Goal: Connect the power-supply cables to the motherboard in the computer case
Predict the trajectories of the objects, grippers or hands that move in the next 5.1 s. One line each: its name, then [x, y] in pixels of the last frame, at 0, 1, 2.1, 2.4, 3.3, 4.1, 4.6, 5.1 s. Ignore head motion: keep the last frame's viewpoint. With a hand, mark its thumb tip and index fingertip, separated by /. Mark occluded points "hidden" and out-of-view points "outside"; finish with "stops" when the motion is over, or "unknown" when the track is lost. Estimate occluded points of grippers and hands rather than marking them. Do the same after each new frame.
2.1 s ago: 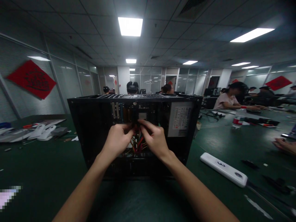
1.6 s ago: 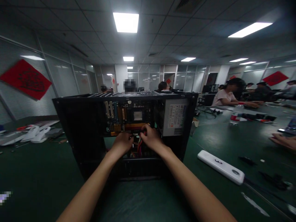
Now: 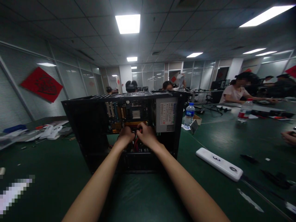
left hand: [134, 133]/[132, 134] [134, 136]/[132, 142] [133, 148]/[132, 138] [131, 148]/[133, 139] [130, 145]/[130, 149] [133, 136]/[134, 139] [134, 136]/[134, 142] [133, 132]/[133, 134]

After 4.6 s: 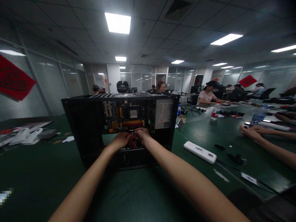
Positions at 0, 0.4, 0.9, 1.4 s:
left hand: [132, 134]/[131, 140] [130, 131]/[130, 133] [130, 133]/[132, 135] [131, 133]/[131, 136]

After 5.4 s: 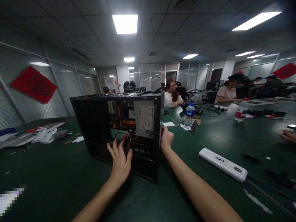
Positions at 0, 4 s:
black computer case: [121, 136] [69, 150]
right hand: [164, 126]/[159, 134] [112, 163]/[115, 169]

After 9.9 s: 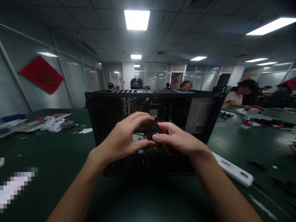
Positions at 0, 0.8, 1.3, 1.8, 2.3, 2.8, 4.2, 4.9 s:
multicolored power cable bundle with black connector: [156, 131] [151, 144] [149, 125] [149, 125] [147, 131] [148, 134] [151, 133] [158, 135]
left hand: [152, 142]/[154, 121] [119, 112]/[124, 114] [143, 152]/[146, 112] [145, 137]/[147, 112] [144, 141]/[147, 121] [147, 151]/[148, 125] [154, 150]/[152, 121] [156, 146]/[158, 127]
right hand: [150, 141]/[149, 139] [161, 152]/[160, 157] [154, 131]/[156, 135] [148, 131]/[143, 131] [142, 132]/[145, 142] [142, 145]/[146, 147] [157, 147]/[151, 143] [174, 121]/[169, 117]

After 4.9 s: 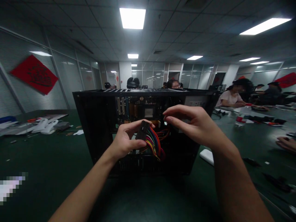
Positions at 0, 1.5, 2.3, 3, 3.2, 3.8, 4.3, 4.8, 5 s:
multicolored power cable bundle with black connector: [150, 136] [141, 134] [148, 140] [149, 138] [148, 138] [148, 138] stops
left hand: [147, 147]/[152, 127] [140, 119]/[142, 119] [145, 135]/[148, 134] [146, 135]/[147, 137] [147, 134]/[146, 137] [148, 131]/[146, 138] [147, 131]/[146, 138] [145, 134]/[145, 141] [145, 134]/[143, 140]
right hand: [167, 121]/[162, 117] [140, 127]/[138, 126] [151, 133]/[153, 138] [150, 131]/[154, 136] [151, 131]/[154, 136] [150, 130]/[153, 136] [150, 129]/[152, 135] [150, 131]/[149, 136] [148, 131]/[147, 135]

